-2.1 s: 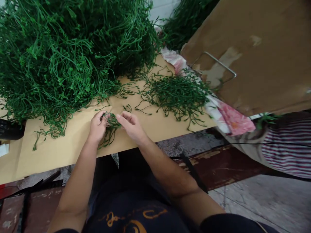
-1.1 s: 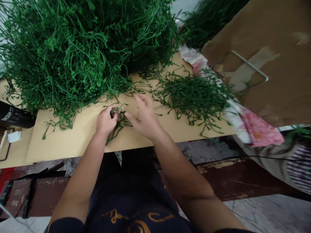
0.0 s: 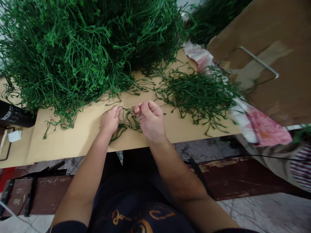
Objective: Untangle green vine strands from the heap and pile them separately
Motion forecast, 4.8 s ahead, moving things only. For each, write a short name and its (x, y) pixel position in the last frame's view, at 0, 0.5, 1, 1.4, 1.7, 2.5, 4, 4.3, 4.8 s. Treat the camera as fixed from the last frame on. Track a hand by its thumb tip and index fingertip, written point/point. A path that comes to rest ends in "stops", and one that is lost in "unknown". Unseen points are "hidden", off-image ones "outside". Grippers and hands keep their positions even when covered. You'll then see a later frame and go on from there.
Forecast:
small tangled bunch of green vines: (124, 122) (127, 121) (124, 125) (127, 123) (127, 124) (118, 124) (114, 107) stops
left hand: (121, 108)/(120, 114) (118, 106)/(119, 112) (123, 111)/(124, 109) (123, 109)/(123, 109) (122, 110)/(124, 110) (110, 98)/(112, 106) (109, 101)/(108, 101) (109, 99)/(106, 101) (114, 100)/(109, 105)
right hand: (145, 101)/(144, 112) (197, 80)/(204, 73) (121, 109)/(119, 107) (129, 101)/(129, 101) (122, 107)/(121, 107) (138, 113)/(140, 103) (129, 110)/(129, 103) (133, 108)/(132, 113) (140, 103)/(142, 111)

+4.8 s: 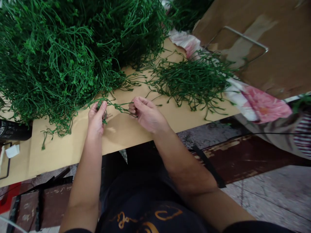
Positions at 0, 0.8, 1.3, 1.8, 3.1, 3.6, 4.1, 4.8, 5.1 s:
small tangled bunch of green vines: (108, 107) (105, 107) (99, 108) (103, 106) (103, 113) (103, 114) (108, 109) (110, 109) (106, 107)
green vine strand: (124, 105) (122, 108) (121, 133) hidden hidden hidden hidden hidden hidden
left hand: (106, 100)/(102, 106) (100, 98)/(98, 106) (90, 99)/(90, 102) (95, 98)/(94, 106) (97, 98)/(99, 106) (99, 97)/(101, 106) (100, 98)/(104, 106) (110, 99)/(107, 104) (101, 97)/(98, 105)
right hand: (132, 99)/(136, 107) (127, 110)/(126, 119) (135, 137)/(136, 147) (157, 92)/(177, 65) (117, 128)/(122, 138) (120, 135)/(128, 146) (125, 104)/(125, 102) (112, 110)/(115, 114) (124, 104)/(126, 113)

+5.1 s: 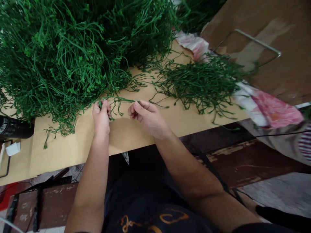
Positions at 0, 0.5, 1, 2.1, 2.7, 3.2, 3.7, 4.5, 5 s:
small tangled bunch of green vines: (113, 107) (118, 103) (108, 111) (111, 112) (114, 113) (113, 116) (108, 112) (110, 116) (108, 111)
left hand: (107, 96)/(104, 104) (114, 96)/(115, 104) (100, 96)/(104, 101) (106, 98)/(108, 100) (110, 99)/(107, 103) (106, 98)/(103, 104) stops
right hand: (133, 104)/(134, 113) (142, 96)/(139, 103) (132, 112)/(130, 124) (123, 111)/(125, 107) (122, 118)/(125, 114) (118, 130)/(126, 135) (181, 90)/(207, 64) (117, 126)/(120, 136) (171, 87)/(189, 70)

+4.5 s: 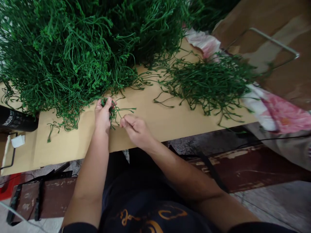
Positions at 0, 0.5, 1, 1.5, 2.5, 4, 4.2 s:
left hand: (109, 94)/(106, 100) (110, 94)/(106, 100) (118, 96)/(111, 100) (113, 96)/(109, 101) (109, 95)/(104, 100) (113, 95)/(115, 97) (111, 95)/(109, 100)
right hand: (121, 122)/(123, 132) (178, 85)/(198, 69) (115, 110)/(122, 111) (120, 120)/(126, 126) (142, 99)/(146, 98) (120, 103)/(121, 111) (115, 110)/(122, 118)

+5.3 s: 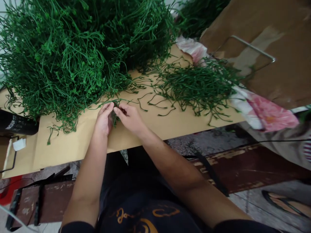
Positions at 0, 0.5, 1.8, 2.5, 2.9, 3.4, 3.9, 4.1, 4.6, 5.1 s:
small tangled bunch of green vines: (114, 113) (113, 113) (110, 115) (112, 114) (111, 113) (112, 115) (111, 113) (110, 113) (104, 114) (110, 114)
green vine strand: hidden hidden hidden hidden hidden (120, 101) (116, 113) (115, 115) (148, 131) hidden
left hand: (113, 101)/(112, 104) (113, 99)/(113, 104) (108, 99)/(106, 106) (112, 99)/(111, 106) (110, 100)/(109, 106) (112, 99)/(113, 106) (107, 98)/(110, 107) (106, 98)/(109, 108) (94, 99)/(97, 107) (103, 101)/(110, 102)
right hand: (112, 108)/(118, 116) (121, 105)/(120, 112) (149, 115)/(155, 123) (113, 108)/(117, 114) (114, 112)/(117, 118) (123, 104)/(118, 111) (120, 116)/(121, 125) (119, 119)/(121, 128) (151, 118)/(148, 129) (120, 116)/(122, 117)

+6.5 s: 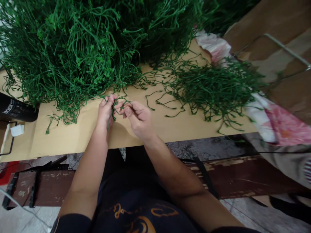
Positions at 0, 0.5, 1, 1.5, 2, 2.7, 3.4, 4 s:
small tangled bunch of green vines: (113, 107) (105, 104) (109, 102) (115, 111) (125, 111) (129, 114) (134, 117) (130, 121)
green vine strand: (123, 104) (112, 136) (148, 113) (150, 102) (137, 105) hidden hidden hidden
left hand: (113, 92)/(114, 98) (98, 94)/(100, 98) (102, 93)/(105, 98) (115, 88)/(118, 101) (135, 100)/(130, 102) (131, 109)/(129, 108) (139, 114)/(139, 118) (135, 111)/(132, 114)
right hand: (125, 108)/(121, 113) (115, 151)/(114, 158) (165, 97)/(162, 108) (168, 94)/(168, 102) (142, 108)/(143, 111) (133, 108)/(139, 114) (150, 89)/(149, 100) (175, 56)/(178, 74)

